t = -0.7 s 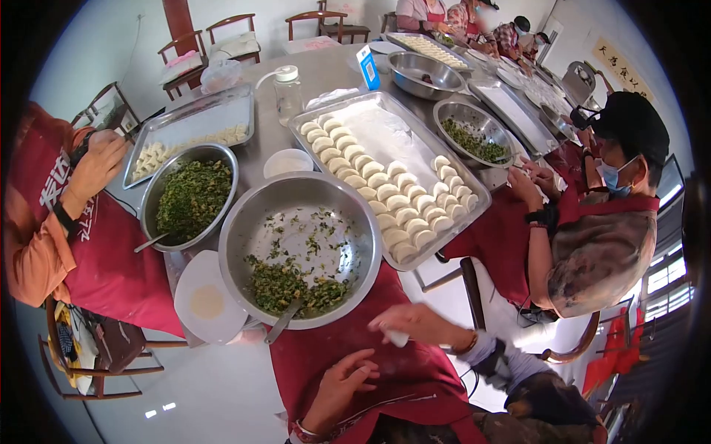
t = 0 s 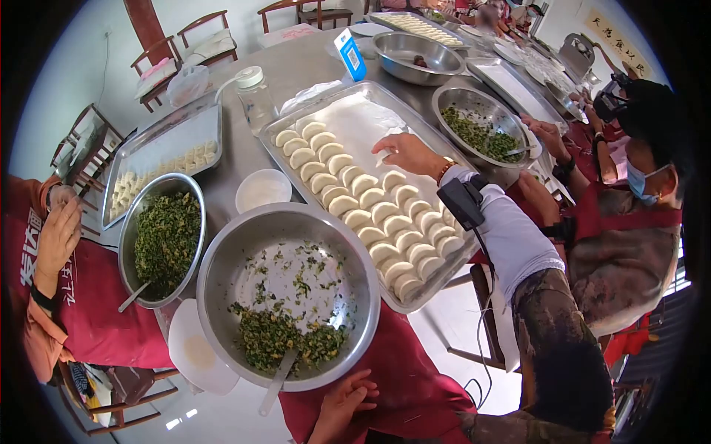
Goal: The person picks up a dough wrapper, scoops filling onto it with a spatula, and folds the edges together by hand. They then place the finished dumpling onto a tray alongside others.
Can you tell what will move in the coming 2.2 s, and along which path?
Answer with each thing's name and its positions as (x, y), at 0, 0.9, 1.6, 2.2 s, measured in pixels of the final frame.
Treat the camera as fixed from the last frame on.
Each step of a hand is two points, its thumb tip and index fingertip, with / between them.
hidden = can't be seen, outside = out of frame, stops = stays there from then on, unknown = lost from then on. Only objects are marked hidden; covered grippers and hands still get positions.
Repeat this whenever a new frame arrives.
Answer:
folded white dumpling: (383, 158) (378, 166) (388, 168) (402, 206)
left hand: (364, 391)/(366, 377) (366, 379)/(368, 367) (346, 393)/(349, 377) (196, 410)/(195, 394)
right hand: (385, 163)/(376, 152) (376, 160)/(366, 158) (387, 168)/(384, 160) (418, 334)/(415, 326)

